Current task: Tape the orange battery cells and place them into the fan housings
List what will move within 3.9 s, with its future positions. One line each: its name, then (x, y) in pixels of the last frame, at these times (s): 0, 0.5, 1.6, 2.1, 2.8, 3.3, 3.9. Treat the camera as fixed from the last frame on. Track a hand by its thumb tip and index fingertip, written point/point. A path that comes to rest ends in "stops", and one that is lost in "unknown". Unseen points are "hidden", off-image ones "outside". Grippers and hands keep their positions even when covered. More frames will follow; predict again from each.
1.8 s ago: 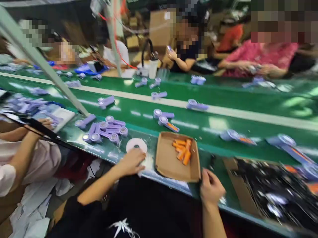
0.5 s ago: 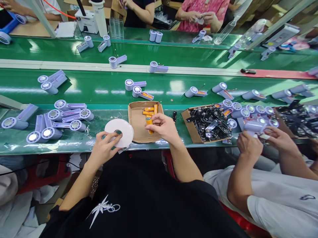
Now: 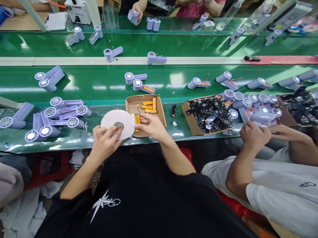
white foam tape roll: (118, 125) (103, 127) (100, 128) (100, 128) (100, 128) (98, 129) (106, 123)
orange battery cell: (138, 122) (188, 111) (131, 79) (131, 86) (134, 86) (139, 85) (150, 83)
lavender fan housing: (134, 78) (134, 78) (124, 89) (128, 90) (128, 84) (129, 86) (144, 81)
left hand: (121, 137)/(122, 128) (107, 124)/(106, 116) (121, 92)/(122, 91) (128, 88)/(129, 87) (125, 87)/(128, 80) (108, 135)/(111, 128) (104, 134)/(105, 126)
right hand: (131, 130)/(130, 118) (189, 108)/(194, 101) (130, 85)/(128, 79) (130, 90)/(129, 86) (136, 87)/(134, 86) (132, 87)/(134, 88) (117, 156)/(124, 155)

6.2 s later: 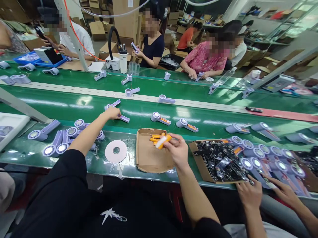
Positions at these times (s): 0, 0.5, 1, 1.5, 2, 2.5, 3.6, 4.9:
white foam tape roll: (116, 151) (116, 151) (116, 151) (129, 152) (127, 148) (129, 156) (128, 164) (133, 169)
orange battery cell: (163, 141) (126, 118) (127, 120) (137, 127) stops
lavender fan housing: (121, 118) (123, 118) (123, 118) (132, 126) stops
left hand: (120, 120)/(119, 119) (124, 114)/(123, 114) (123, 123)/(123, 119) (123, 161)/(127, 155) (127, 159)/(129, 148) (121, 166)/(131, 158) (130, 172)/(130, 163) (138, 185)/(133, 175)
right hand: (161, 142)/(166, 134) (126, 121)/(124, 116) (133, 127)/(130, 123) (130, 183)/(130, 187) (157, 144)/(155, 141) (155, 151)/(159, 147) (145, 169)/(135, 163) unknown

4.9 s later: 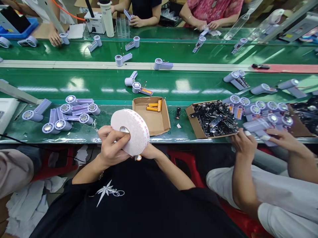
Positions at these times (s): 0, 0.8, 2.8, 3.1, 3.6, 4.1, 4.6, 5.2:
white foam tape roll: (130, 132) (124, 121) (76, 75) (95, 84) (78, 81) (126, 125) (124, 129) (124, 128)
orange battery cell: hidden (136, 165) (132, 129) (126, 146) (135, 133) (153, 128) (155, 125) (156, 127)
left hand: (136, 145)/(130, 137) (133, 133)/(126, 124) (122, 121)/(104, 107) (127, 119)/(107, 100) (114, 115)/(92, 98) (129, 133)/(128, 118) (140, 154)/(144, 157) (129, 138)/(125, 131)

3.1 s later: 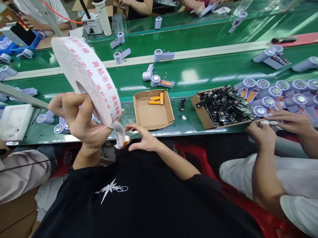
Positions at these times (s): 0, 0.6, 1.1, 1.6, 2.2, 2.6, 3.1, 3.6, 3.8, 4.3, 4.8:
white foam tape roll: (87, 81) (74, 80) (128, 121) (126, 124) (127, 125) (134, 127) (141, 136) (117, 119) stops
orange battery cell: (126, 140) (135, 127) (153, 119) (155, 117) (156, 119) (153, 121) (160, 110) (197, 112) (194, 113) (197, 102) (157, 67)
lavender fan housing: (148, 73) (148, 73) (148, 73) (148, 73) (148, 73) (148, 73) (148, 73) (148, 73) (190, 43) (155, 64) (146, 74)
left hand: (122, 112)/(101, 96) (111, 110)/(89, 96) (132, 128)/(130, 114) (143, 148)/(147, 151) (133, 134)/(129, 127) (134, 136)/(138, 130) (135, 141)/(142, 137) (145, 97)/(150, 86) (169, 81)/(177, 68) (138, 82)/(143, 80) (144, 81)/(144, 82)
right hand: (126, 151)/(124, 128) (138, 137)/(132, 129) (154, 125)/(150, 120) (161, 117)/(157, 116) (157, 121)/(158, 116) (152, 122)/(155, 119) (164, 110)/(168, 98) (189, 119)/(193, 116) (184, 121)/(187, 117) (186, 113)/(189, 108) (155, 75)/(154, 69)

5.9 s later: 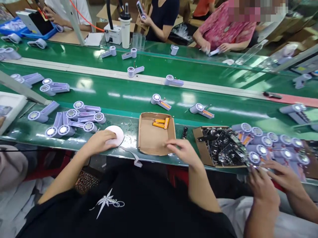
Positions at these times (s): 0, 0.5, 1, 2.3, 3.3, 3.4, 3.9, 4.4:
white foam tape roll: (114, 136) (117, 132) (102, 131) (127, 141) (116, 139) stops
orange battery cell: (158, 125) (158, 125) (158, 125) (145, 138) (162, 138) (163, 139) (167, 143) (168, 132)
lavender fan housing: (87, 126) (87, 126) (87, 126) (87, 126) (87, 127) (87, 129) (117, 127) (138, 101)
left hand: (117, 141)/(119, 135) (112, 143)/(116, 136) (109, 145)/(106, 137) (120, 151)/(130, 145) (97, 127)/(86, 124) (95, 128)/(86, 127) (120, 129)/(119, 125) (136, 103)/(137, 103)
right hand: (166, 142)/(163, 143) (123, 170)/(123, 172) (131, 164)/(132, 164) (141, 139)/(140, 132) (162, 138)/(164, 133) (164, 139)/(165, 134) (168, 142)/(169, 138) (167, 132)/(169, 124)

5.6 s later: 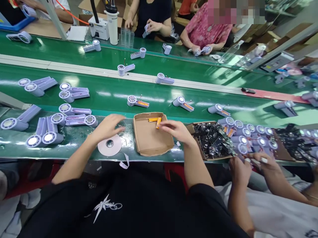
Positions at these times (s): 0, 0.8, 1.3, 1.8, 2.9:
white foam tape roll: (110, 144) (115, 140) (98, 135) (112, 138) (120, 140)
orange battery cell: (153, 120) (153, 120) (152, 120) (153, 119) (138, 136)
left hand: (123, 129)/(126, 120) (107, 149)/(114, 145) (107, 148)/(100, 138) (114, 151)/(113, 143) (120, 150)/(124, 143)
right hand: (161, 127)/(158, 124) (122, 168)/(122, 162) (150, 125)/(147, 125) (151, 120)/(151, 113) (132, 145)/(132, 134)

